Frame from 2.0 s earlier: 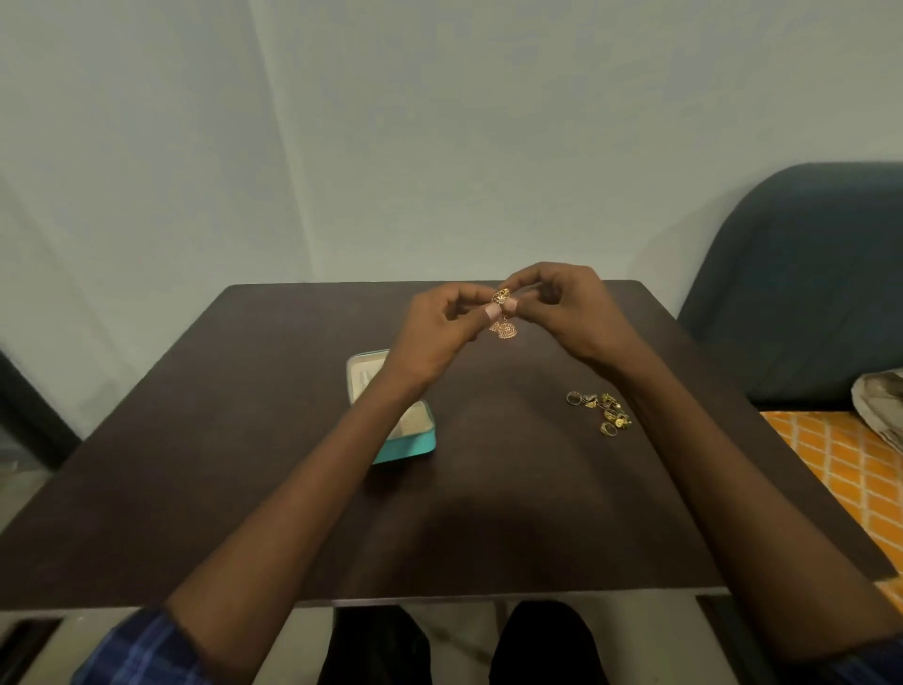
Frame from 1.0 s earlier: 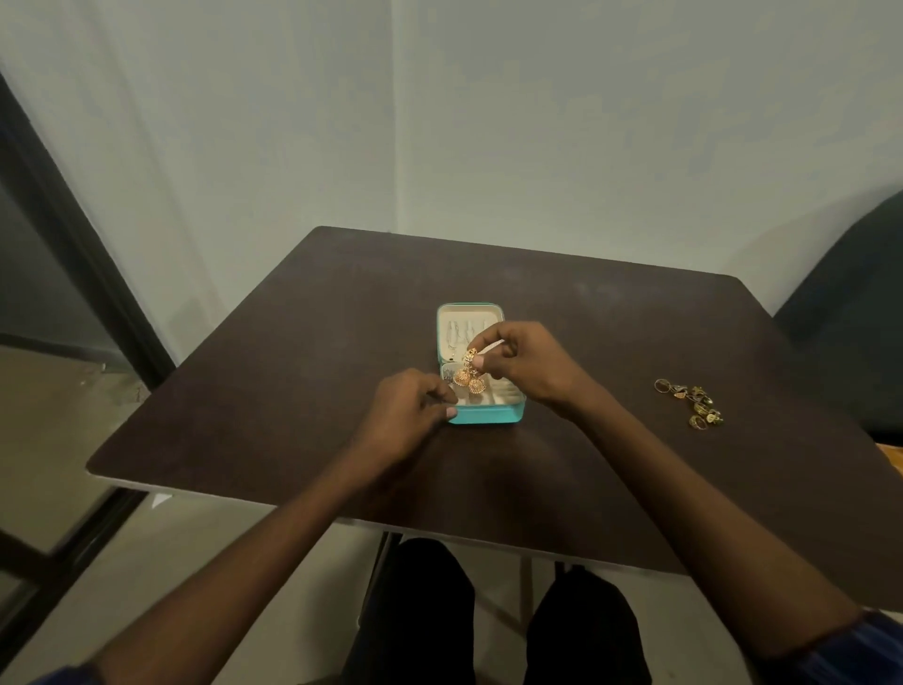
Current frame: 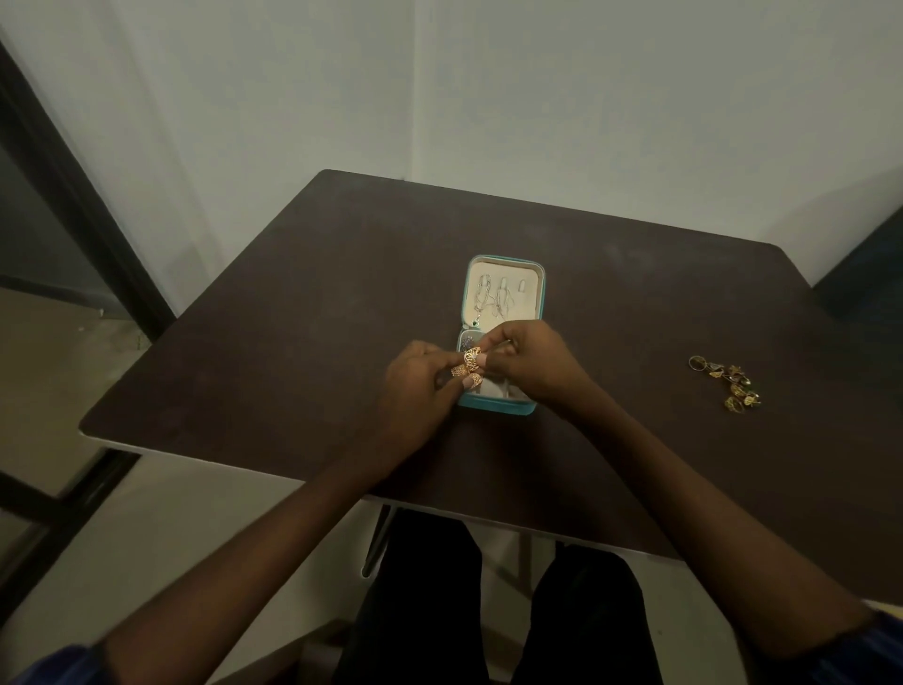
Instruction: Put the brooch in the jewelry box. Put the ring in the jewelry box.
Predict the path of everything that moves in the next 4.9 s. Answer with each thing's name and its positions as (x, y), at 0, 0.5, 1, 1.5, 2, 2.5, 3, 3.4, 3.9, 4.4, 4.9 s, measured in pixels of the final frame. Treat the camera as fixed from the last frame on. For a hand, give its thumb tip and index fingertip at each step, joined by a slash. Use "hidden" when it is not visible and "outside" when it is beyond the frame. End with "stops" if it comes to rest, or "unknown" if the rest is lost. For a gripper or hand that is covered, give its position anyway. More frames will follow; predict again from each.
green and gold earring: (735, 374) (735, 374) (735, 374) (735, 374) (735, 374) (735, 374) (735, 374) (735, 374) (735, 374) (752, 383) (752, 383)
green and gold earring: (738, 388) (738, 388) (738, 388) (738, 388) (738, 388) (738, 388) (738, 388) (738, 388) (753, 398) (805, 390) (824, 386)
left hand: (468, 375)/(463, 346) (469, 358)/(469, 334) (459, 358)/(461, 370) (471, 361)/(460, 360) (487, 351)/(469, 345) (494, 364)/(488, 366) (706, 384)/(706, 379) (717, 373)/(727, 365) (734, 365)/(742, 355) (752, 372)/(758, 364) (740, 375)/(747, 379)
right hand: (481, 359)/(479, 353) (485, 352)/(477, 350) (487, 370)/(479, 370) (468, 371)/(471, 364) (504, 381)/(505, 374) (641, 389)/(631, 390) (746, 405)/(745, 394) (748, 404)/(743, 400) (747, 406)/(765, 400) (805, 392)/(797, 384) (818, 388)/(816, 373)

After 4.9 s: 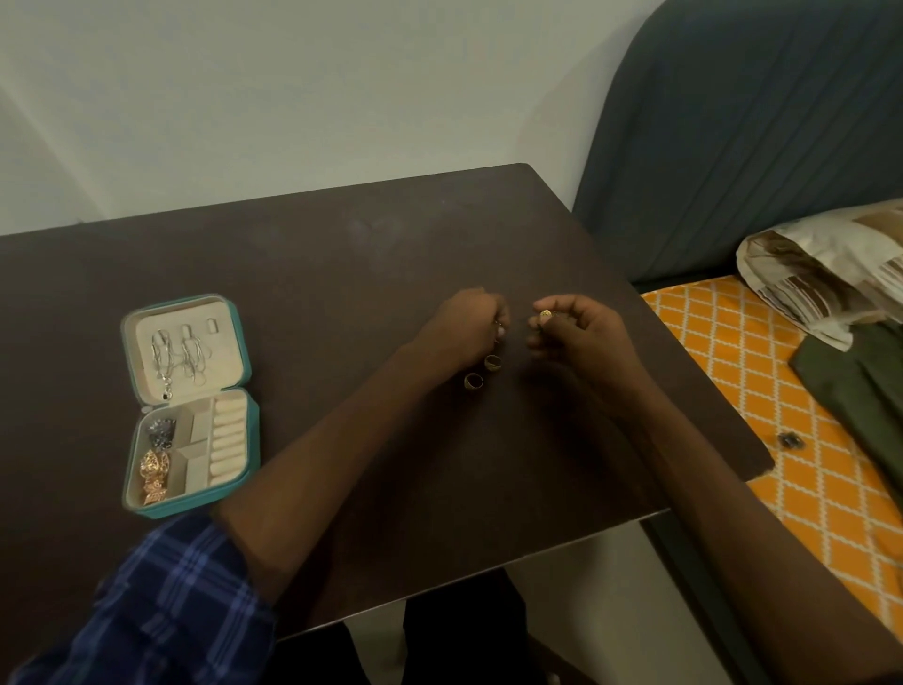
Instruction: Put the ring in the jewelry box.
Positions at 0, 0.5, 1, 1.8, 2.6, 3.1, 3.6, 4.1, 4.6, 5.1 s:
green and gold earring: (501, 331) (463, 311) (359, 319) (190, 381) (175, 479) (190, 484) stops
green and gold earring: (543, 319) (510, 303) (381, 322) (225, 378) (187, 463) (193, 452) (174, 468) (187, 474) (196, 477) (196, 477)
left hand: (491, 326)/(500, 326) (456, 303)/(472, 297) (354, 308)/(366, 295) (196, 378)/(193, 372) (150, 471)/(170, 462) (158, 478)/(173, 441) (142, 450)/(150, 423) (139, 449)/(145, 422) (144, 441)/(148, 417) (377, 388)/(384, 376)
right hand: (543, 320)/(534, 308) (512, 303)/(501, 285) (386, 310)/(365, 296) (207, 366)/(205, 362) (181, 450)/(173, 457) (188, 452)/(183, 443) (172, 464)/(170, 456) (174, 447)/(172, 450) (186, 434)/(187, 439) (474, 367)/(472, 373)

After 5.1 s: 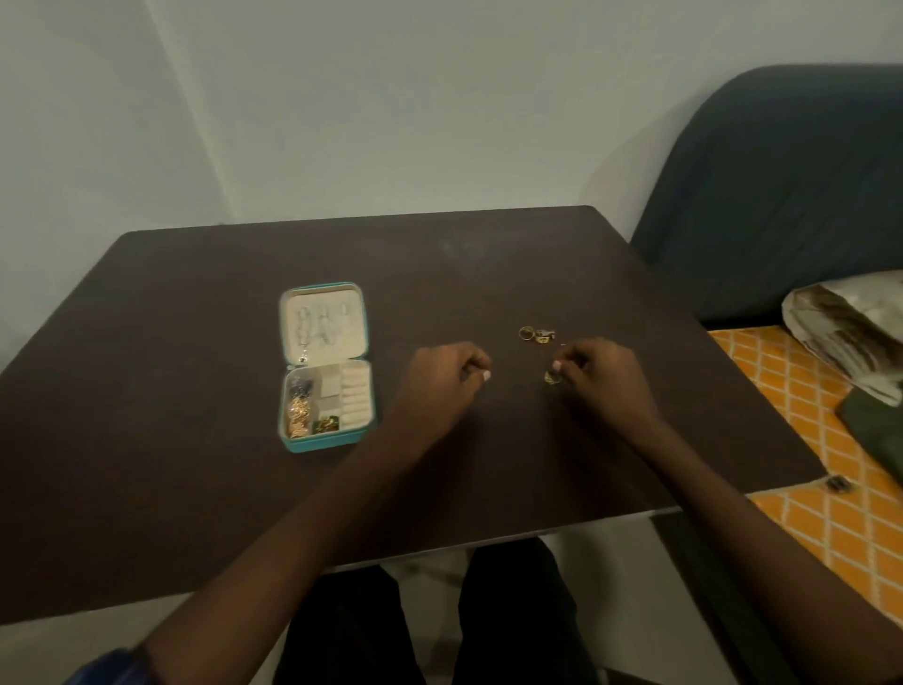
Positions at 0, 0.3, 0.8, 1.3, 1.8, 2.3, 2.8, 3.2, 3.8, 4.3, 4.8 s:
small silver earring: (546, 333) (546, 333) (555, 333) (559, 336) (562, 314) (482, 302) (335, 336) (326, 376) (333, 380) (324, 389) (324, 389)
small silver earring: (570, 347) (570, 347) (574, 347) (575, 340) (577, 328) (489, 305) (356, 332) (344, 360) (333, 372) (322, 385) (328, 387)
left hand: (484, 366)/(488, 358) (543, 339)/(546, 342) (553, 324)/(550, 324) (549, 333)/(546, 338) (560, 319)/(557, 314) (486, 305)/(475, 304) (337, 337)/(340, 327) (325, 370)/(328, 364) (320, 376)/(329, 379) (303, 356)/(309, 353) (421, 335)/(424, 331)
right hand: (558, 362)/(555, 368) (593, 342)/(587, 341) (582, 341)/(574, 334) (582, 344)/(584, 344) (581, 331)/(579, 326) (487, 306)/(480, 300) (359, 325)/(357, 318) (349, 353)/(346, 349) (339, 365)/(335, 363) (327, 375)/(320, 370) (520, 363)/(517, 359)

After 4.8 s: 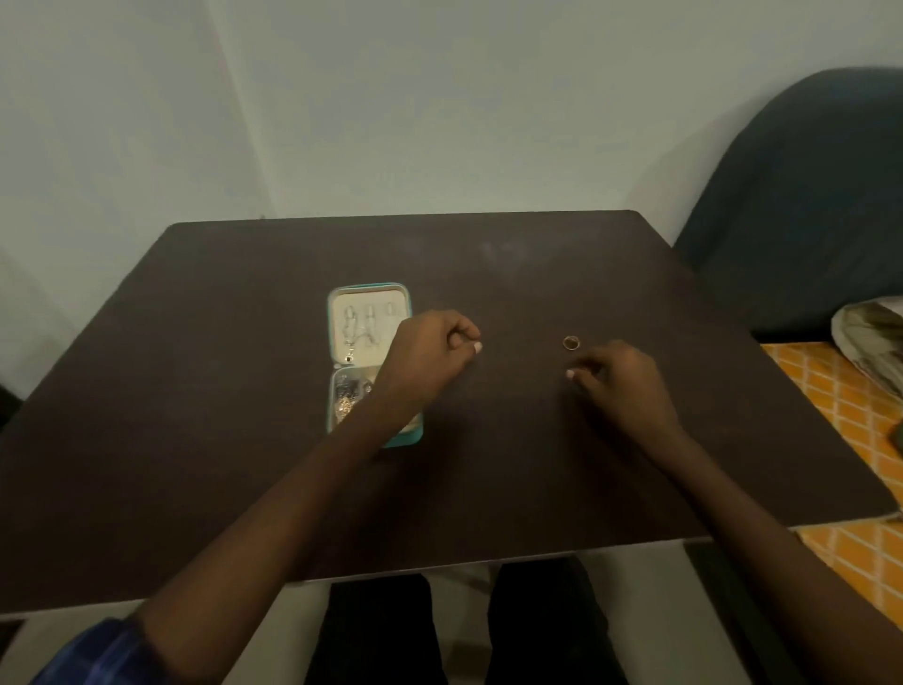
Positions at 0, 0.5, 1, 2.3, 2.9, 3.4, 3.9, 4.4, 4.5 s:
gold ring: (603, 387) (604, 385) (517, 364) (404, 421) stops
gold ring: (619, 376) (619, 376) (619, 376) (619, 376) (612, 374) (607, 373) (456, 379) (401, 397) (402, 398)
left hand: (474, 341)/(477, 336) (575, 376)/(576, 372) (516, 371)/(516, 378) (392, 413)/(402, 412) (472, 374)/(470, 383) (545, 379)/(545, 375) (453, 375)/(467, 364) (389, 395)/(401, 384) (390, 396)/(402, 386)
right hand: (571, 373)/(567, 369) (600, 392)/(612, 386) (525, 358)/(531, 364) (415, 421)/(405, 418) (567, 372)/(565, 367) (609, 371)/(613, 379) (460, 379)/(459, 389) (405, 388)/(406, 391) (406, 389)/(406, 386)

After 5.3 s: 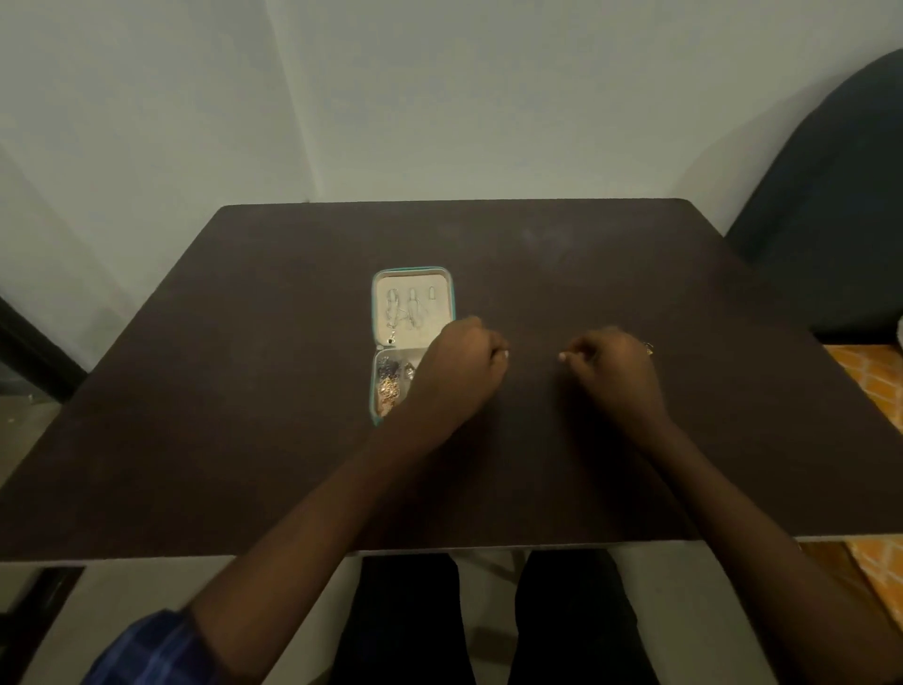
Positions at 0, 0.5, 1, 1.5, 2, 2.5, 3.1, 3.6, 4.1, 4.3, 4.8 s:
gold ring: (649, 349) (641, 351) (532, 340) (435, 350) (441, 357) (441, 369) stops
gold ring: (614, 333) (614, 333) (614, 333) (614, 333) (614, 333) (614, 333) (610, 330) (542, 324) (441, 343) (436, 348) (439, 357)
left hand: (502, 342)/(503, 354) (583, 360)/(581, 361) (530, 344)/(543, 331) (420, 348)/(435, 341) (428, 350)/(438, 339) (432, 347)/(444, 337) (561, 334)/(561, 328) (545, 322)/(545, 306) (438, 348)/(443, 327) (427, 347)/(432, 323) (416, 351)/(432, 327)
right hand: (564, 353)/(566, 355) (645, 348)/(652, 355) (527, 346)/(531, 360) (439, 349)/(438, 356) (442, 352)/(439, 349) (476, 341)/(472, 342) (608, 328)/(611, 329) (539, 329)/(541, 323) (448, 348)/(445, 344) (446, 351)/(439, 351) (456, 357)/(446, 353)

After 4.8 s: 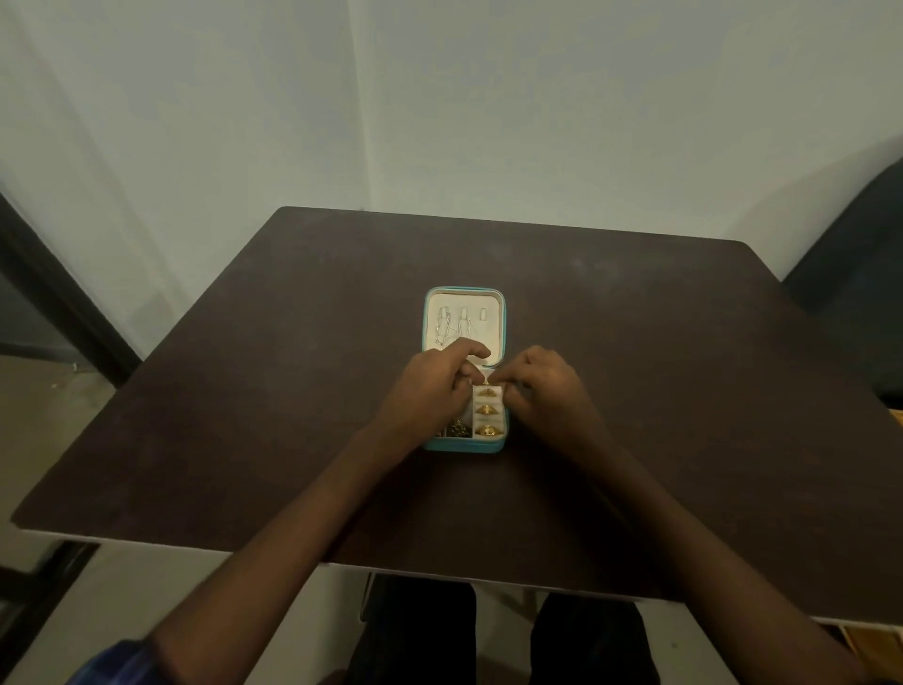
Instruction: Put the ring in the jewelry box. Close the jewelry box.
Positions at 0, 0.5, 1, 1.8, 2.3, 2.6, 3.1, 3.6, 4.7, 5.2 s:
turquoise jewelry box: (464, 370) (464, 370) (461, 371) (463, 405) stops
left hand: (466, 372)/(485, 349) (417, 330)/(416, 315) (387, 293)/(437, 348) (428, 423)/(436, 366) (406, 371)/(426, 337) (413, 364)/(429, 369) (412, 442)/(409, 445) (496, 459)/(480, 463) (491, 381)/(460, 341) (484, 375)/(471, 339)
right hand: (505, 383)/(494, 376) (519, 358)/(515, 329) (518, 364)/(500, 341) (505, 397)/(499, 384) (458, 430)/(478, 336) (454, 433)/(463, 351) (452, 431)/(463, 352) (456, 425)/(468, 352) (521, 390)/(528, 403) (507, 351)/(519, 355)

